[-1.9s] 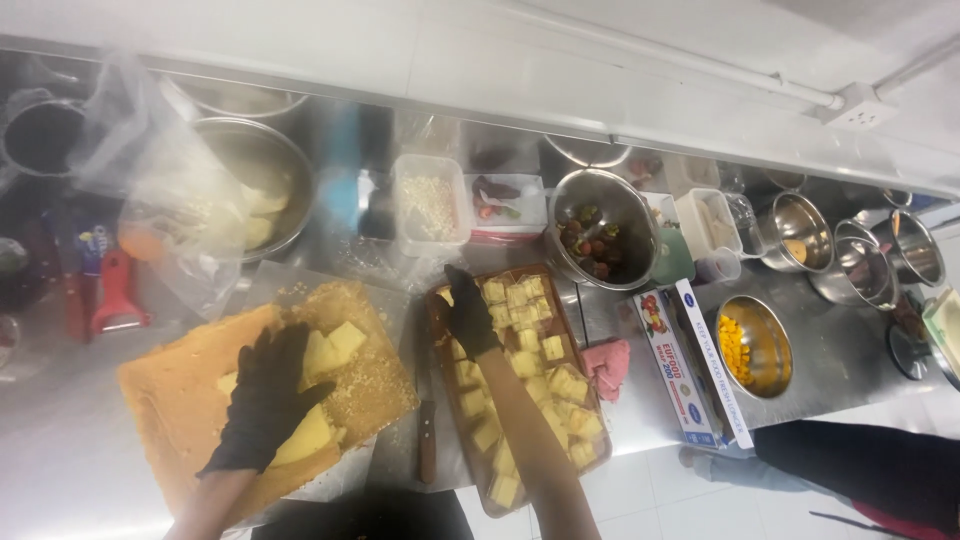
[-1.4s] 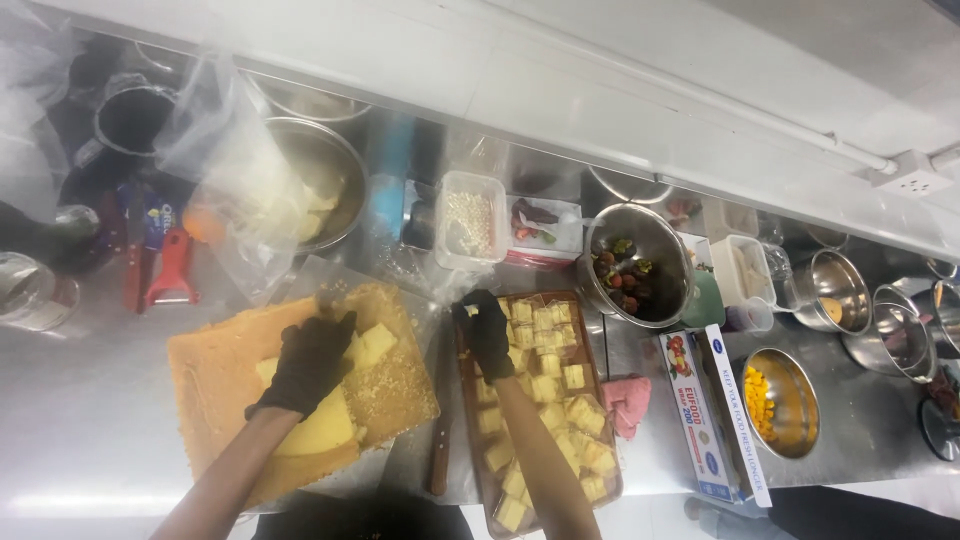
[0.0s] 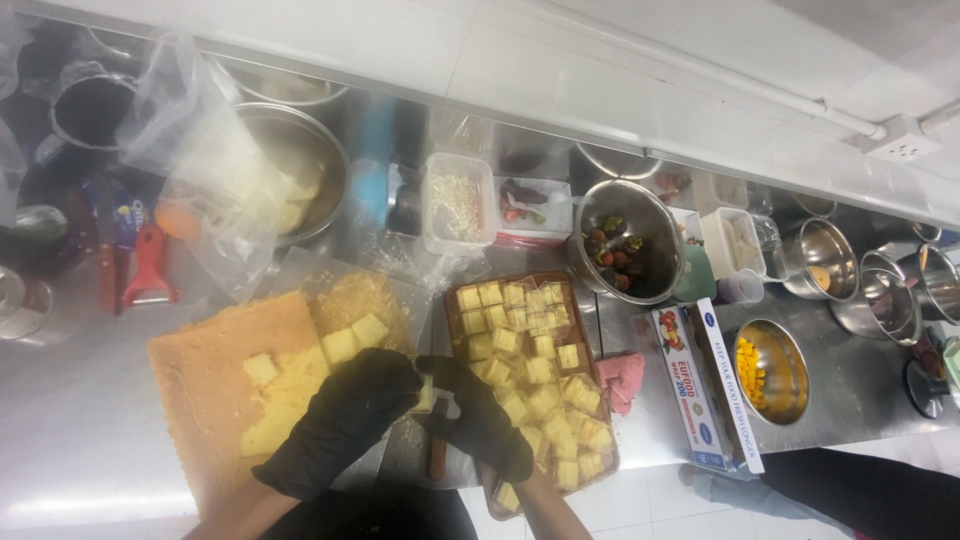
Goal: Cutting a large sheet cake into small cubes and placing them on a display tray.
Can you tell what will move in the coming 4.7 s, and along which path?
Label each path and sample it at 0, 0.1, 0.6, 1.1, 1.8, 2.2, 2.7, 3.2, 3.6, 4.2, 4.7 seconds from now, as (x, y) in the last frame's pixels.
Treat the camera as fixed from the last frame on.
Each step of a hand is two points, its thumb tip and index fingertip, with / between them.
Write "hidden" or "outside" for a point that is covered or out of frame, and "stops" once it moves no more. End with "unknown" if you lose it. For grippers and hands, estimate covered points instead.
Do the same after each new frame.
yellow cake cube: (418, 393) (418, 392) (417, 401) (421, 411) (622, 431) (612, 421) (587, 391) stops
yellow cake cube: (341, 347) (341, 347) (341, 347) (341, 347) (341, 347) (341, 347) (350, 345) (347, 341) (416, 372) (418, 394) (418, 400)
small clear plastic cup: (430, 396) (429, 395) (422, 404) (427, 413) (628, 431) (615, 421) (601, 409) (582, 392) stops
small clear plastic cup: hidden hidden hidden hidden hidden hidden hidden (514, 294) (442, 365) (438, 397) (430, 403)
left hand: (411, 402)/(418, 372) (414, 399)/(416, 376) (399, 389)/(393, 363) (394, 405)/(401, 381) (356, 380)/(352, 339) (355, 365)/(338, 313) (363, 366)/(351, 313) (362, 359)/(355, 309) (430, 396)/(432, 332) (429, 422)/(435, 357) (408, 407)/(415, 379)
right hand: (415, 418)/(420, 361) (413, 419)/(418, 362) (410, 428)/(412, 370) (408, 438)/(412, 381) (612, 454)/(633, 430) (584, 473)/(607, 440) (546, 345)/(568, 323) (497, 305)/(522, 275) (427, 388)/(428, 339) (433, 404)/(429, 358) (415, 421)/(422, 365)

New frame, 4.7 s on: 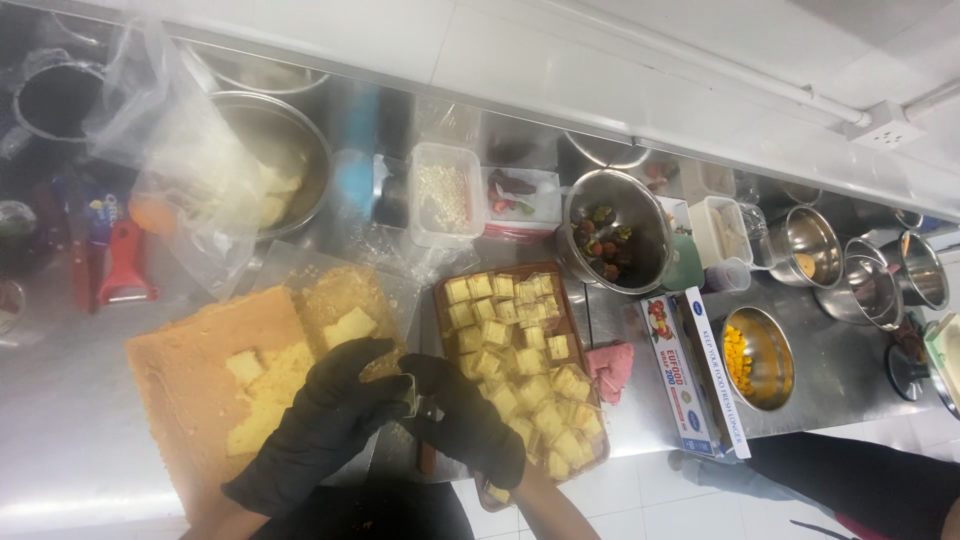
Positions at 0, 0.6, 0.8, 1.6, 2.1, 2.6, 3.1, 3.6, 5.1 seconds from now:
yellow cake cube: (406, 397) (406, 397) (405, 403) (569, 381) (566, 339) (549, 305) hidden hidden hidden
yellow cake cube: (355, 324) (355, 324) (355, 324) (355, 324) (355, 324) (363, 323) (373, 318) (440, 380) (418, 399)
small clear plastic cup: (418, 401) (415, 399) (410, 406) (572, 382) (571, 340) (552, 307) hidden hidden hidden
small clear plastic cup: hidden hidden hidden hidden hidden hidden (532, 321) (455, 389) (427, 408)
left hand: (395, 405)/(402, 377) (393, 394)/(390, 350) (386, 386)/(377, 346) (365, 387)/(364, 349) (350, 356)/(354, 300) (361, 342)/(352, 308) (382, 335)/(371, 297) (437, 406)/(444, 346) (415, 413)/(411, 394)
right hand: (403, 419)/(410, 363) (405, 424)/(406, 367) (400, 426)/(402, 371) (537, 408)/(559, 374) (572, 357)/(586, 327) (543, 319)/(571, 298) (539, 340)/(549, 313) (432, 413)/(453, 352) (425, 427)/(424, 365)

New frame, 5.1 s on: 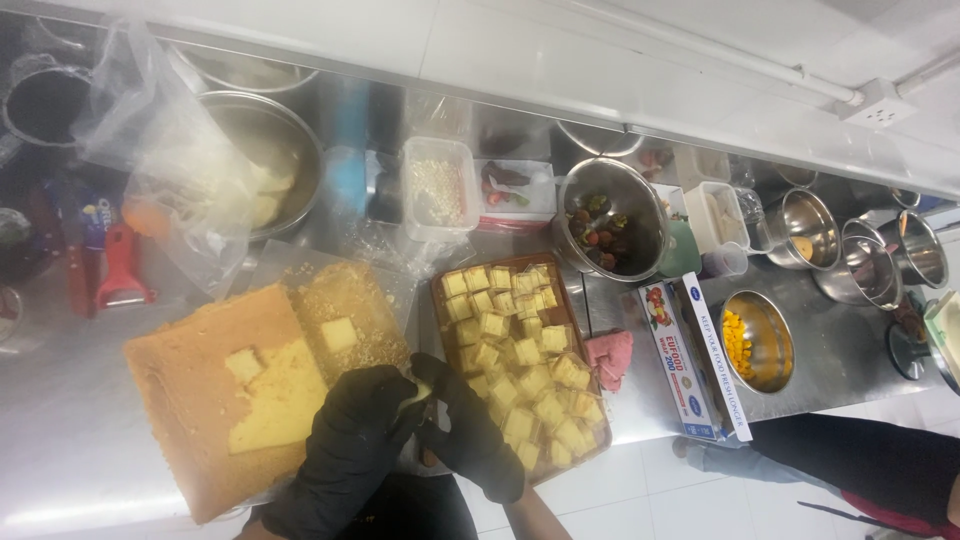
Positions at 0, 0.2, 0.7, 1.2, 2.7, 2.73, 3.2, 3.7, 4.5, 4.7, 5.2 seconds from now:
yellow cake cube: (415, 393) (410, 395) (419, 384) (415, 388) (404, 401) (404, 401) (482, 291) (478, 300) stops
yellow cake cube: (339, 334) (339, 334) (339, 334) (339, 334) (339, 334) (339, 334) (339, 334) (344, 339) (392, 337) (403, 346) (413, 396)
small clear plastic cup: (425, 402) (422, 403) (416, 390) (409, 394) (406, 407) (406, 406) (482, 292) (478, 301) stops
small clear plastic cup: hidden hidden hidden hidden hidden hidden hidden (523, 297) (480, 323) (452, 354) (440, 393)
left hand: (411, 407)/(407, 388) (412, 404)/(405, 385) (410, 397)/(407, 382) (396, 399)/(401, 391) (390, 375)/(390, 365) (388, 373)/(387, 362) (351, 355)/(341, 309) (339, 360)/(340, 308) (396, 365)/(389, 313) (404, 381)/(396, 320) (416, 424)/(428, 355)
right hand: (422, 421)/(419, 359) (422, 414)/(426, 358) (421, 409)/(429, 356) (414, 409)/(424, 356) (388, 430)/(392, 377) (388, 431)/(390, 378) (472, 305)/(485, 271) (515, 300)/(533, 287) (475, 338)/(491, 296) (440, 380)/(445, 328) (423, 420)/(428, 363)

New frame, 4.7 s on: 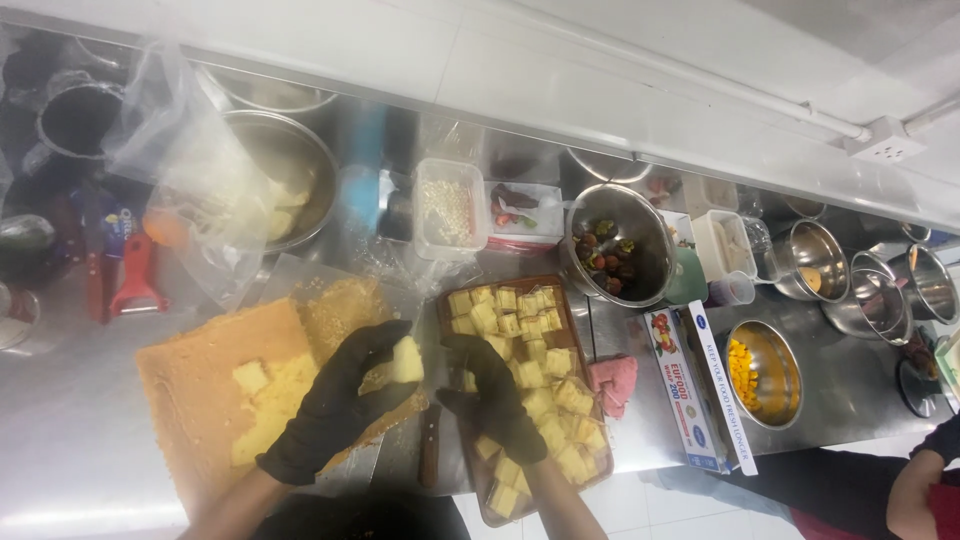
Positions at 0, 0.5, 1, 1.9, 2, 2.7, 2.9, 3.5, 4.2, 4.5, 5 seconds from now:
yellow cake cube: (406, 360) (414, 410) (419, 415) (417, 424) (418, 425) (411, 420) (409, 419) (508, 347) (496, 342) stops
small yellow cake piece: (250, 378) (250, 378) (250, 378) (250, 378) (250, 378) (250, 378) (250, 378) (250, 378) (256, 376) (260, 376) (379, 350)
small clear plastic cup: (454, 369) (441, 408) (433, 417) (422, 425) (423, 426) (414, 422) (413, 421) (508, 348) hidden hidden hidden
left hand: (406, 395)/(400, 334) (415, 438)/(430, 370) (426, 442)/(447, 386) (395, 401)/(390, 420) (390, 408)/(386, 424) (389, 403)/(381, 414) (386, 410)/(379, 410) (363, 408)/(365, 388) (259, 397)/(251, 356) (267, 392)/(259, 361) (374, 368)/(379, 327)
right hand: (442, 395)/(449, 343) (423, 435)/(430, 377) (426, 445)/(429, 387) (411, 453)/(409, 391) (411, 453)/(408, 391) (411, 448)/(410, 391) (403, 448)/(410, 387) (480, 354)/(500, 318) (547, 319)/(563, 283) (536, 317)/(544, 282) (548, 302)/(570, 283)

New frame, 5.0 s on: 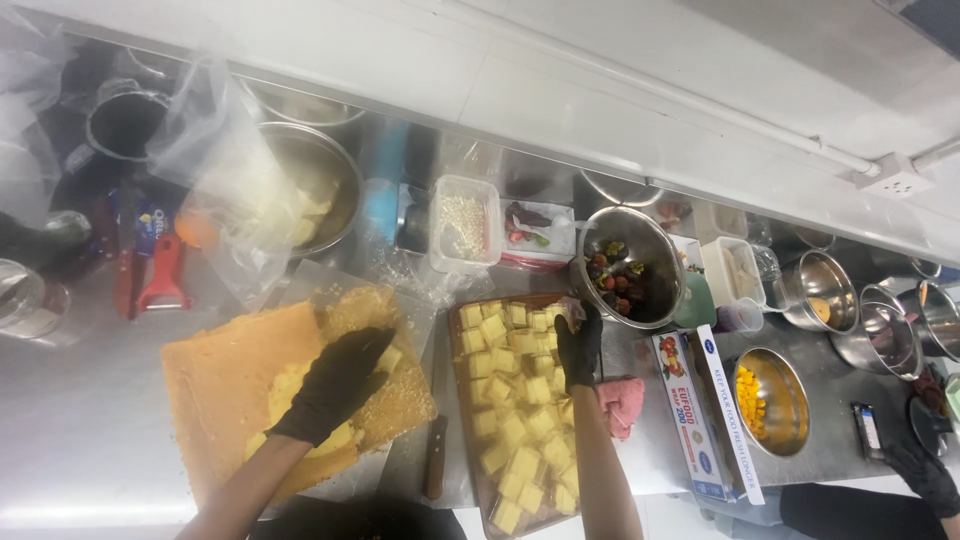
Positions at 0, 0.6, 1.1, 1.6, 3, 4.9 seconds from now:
long knife with wooden handle: (439, 411) (439, 411) (432, 401) (436, 418) (329, 382) (360, 421)
left hand: (381, 376)/(388, 336) (311, 366)/(288, 314) (308, 362)/(289, 316) (305, 349)/(284, 305) (300, 344)/(278, 299) (300, 340)/(282, 297)
right hand: (554, 320)/(577, 302) (437, 371)/(443, 349) (407, 478)/(413, 445) outside/(430, 510) (346, 444)/(353, 409) outside

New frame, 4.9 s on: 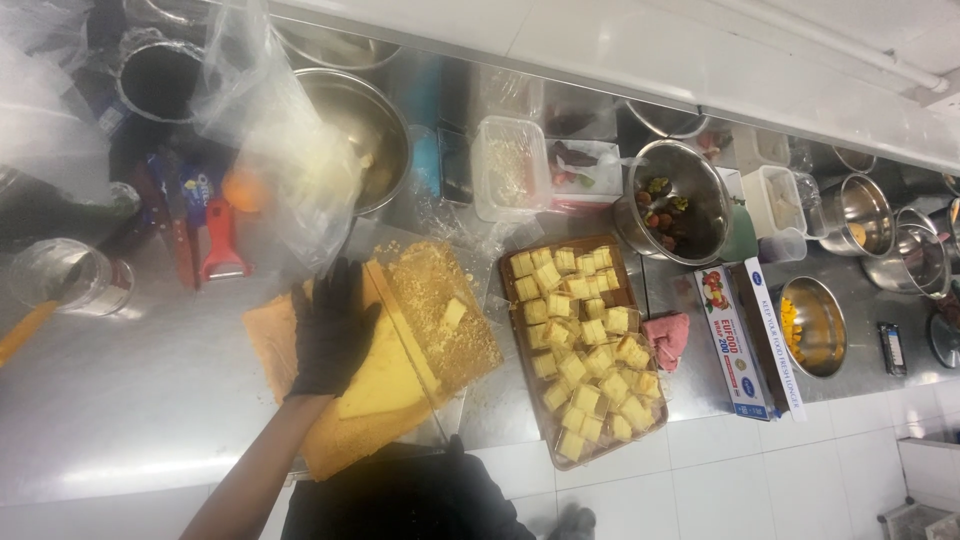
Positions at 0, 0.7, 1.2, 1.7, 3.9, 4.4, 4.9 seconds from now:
long knife with wooden handle: (420, 378) (416, 388) (414, 376) (413, 366) hidden hidden (424, 357)
long strip of yellow cake: (405, 333) (410, 337) (420, 332) (425, 326) (354, 340) (349, 338) (344, 338)
left hand: (376, 307)/(354, 265) (371, 310)/(351, 266) (372, 307)/(351, 265) (372, 307)/(349, 266) (408, 333)/(397, 304) (407, 314)/(402, 293) (404, 321)/(393, 287)
right hand: (455, 516)/(450, 484) (442, 463)/(442, 432) (438, 442)/(441, 415) (432, 412)/(434, 398) unknown

